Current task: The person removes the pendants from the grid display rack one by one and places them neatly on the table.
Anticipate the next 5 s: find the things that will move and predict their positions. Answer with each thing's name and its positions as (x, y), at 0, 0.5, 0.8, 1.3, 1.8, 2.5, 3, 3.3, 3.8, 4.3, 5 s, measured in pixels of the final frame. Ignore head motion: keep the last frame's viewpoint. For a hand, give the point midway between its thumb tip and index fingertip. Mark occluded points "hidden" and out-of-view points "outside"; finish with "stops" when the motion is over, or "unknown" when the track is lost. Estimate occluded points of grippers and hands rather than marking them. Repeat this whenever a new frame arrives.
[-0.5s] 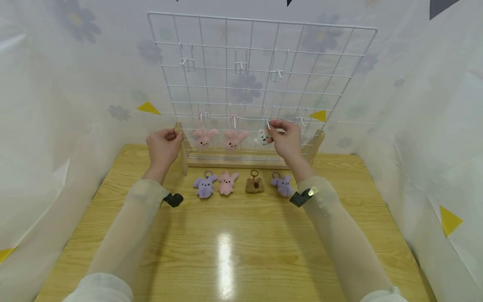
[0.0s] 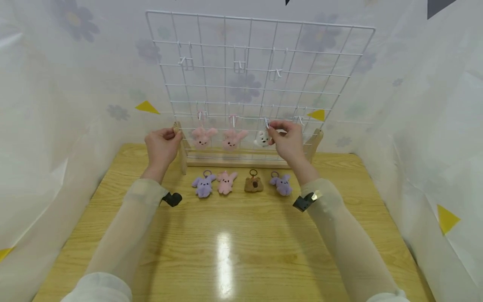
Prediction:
white plush bear keychain: (262, 140) (263, 142) (264, 142) (265, 147) (266, 155) (267, 179) (269, 184) (272, 187) (278, 196) (280, 211) (284, 218)
right hand: (269, 127) (270, 129) (271, 130) (273, 134) (274, 145) (276, 168) (278, 175) (280, 180) (286, 190) (290, 205) (292, 212)

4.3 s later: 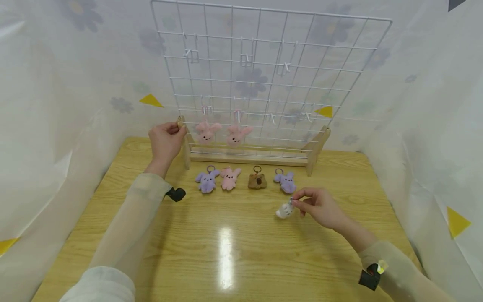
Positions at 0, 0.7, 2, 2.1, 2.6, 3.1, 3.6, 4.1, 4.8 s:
right hand: (295, 204) (296, 211) (290, 197) (290, 197) (292, 192) (284, 171) (271, 155) (257, 144) (245, 135)

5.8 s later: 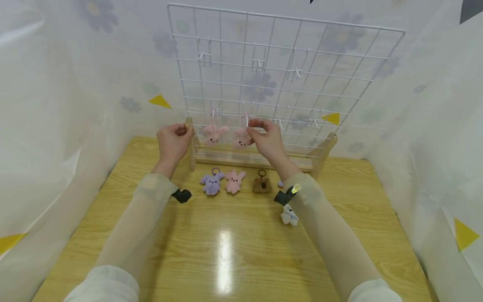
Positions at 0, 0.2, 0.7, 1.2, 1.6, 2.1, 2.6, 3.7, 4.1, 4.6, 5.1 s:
pink plush bunny keychain: (242, 138) (241, 138) (240, 138) (244, 138) (242, 138) (241, 141) (245, 144) (256, 162) (262, 169) (269, 181) (273, 194)
right hand: (249, 125) (249, 124) (249, 122) (250, 120) (250, 121) (250, 122) (254, 125) (267, 144) (274, 153) (283, 165) (286, 183)

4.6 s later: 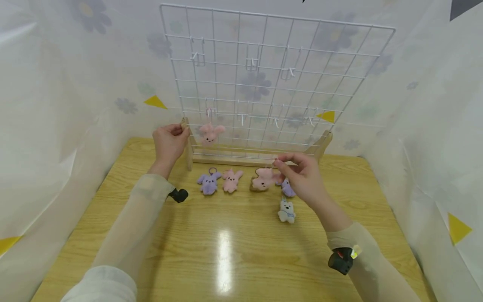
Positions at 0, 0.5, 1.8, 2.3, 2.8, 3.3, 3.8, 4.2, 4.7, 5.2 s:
pink plush bunny keychain: (265, 180) (269, 192) (267, 215) (265, 217) (260, 214) (256, 213) stops
right hand: (278, 163) (281, 181) (276, 205) (273, 204) (267, 195) (263, 193) (260, 194) (258, 195) (260, 193) (260, 187)

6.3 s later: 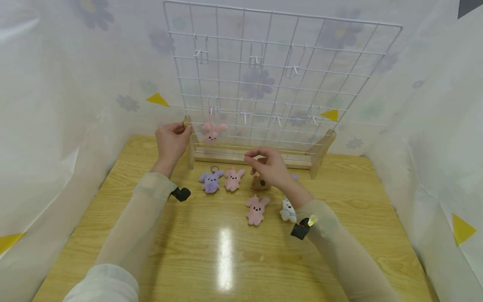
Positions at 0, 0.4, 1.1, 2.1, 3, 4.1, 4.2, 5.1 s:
right hand: (247, 158) (240, 144) (224, 134) (215, 118) (210, 117) (212, 110) (212, 111) (213, 115)

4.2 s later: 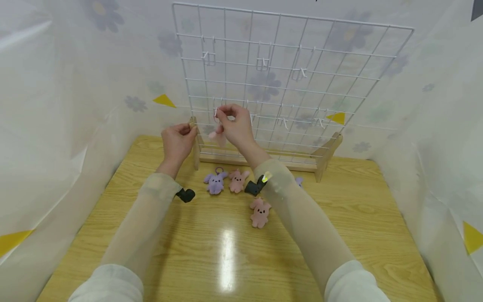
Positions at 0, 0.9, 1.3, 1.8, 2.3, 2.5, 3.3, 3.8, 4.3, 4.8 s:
pink plush bunny keychain: (218, 135) (221, 142) (219, 144) (221, 156) (228, 171) (232, 177) (236, 200) (235, 215) (233, 229) (234, 232)
right hand: (218, 112) (219, 117) (218, 120) (218, 133) (227, 152) (230, 160) (233, 185) (233, 201) (230, 216) (234, 213)

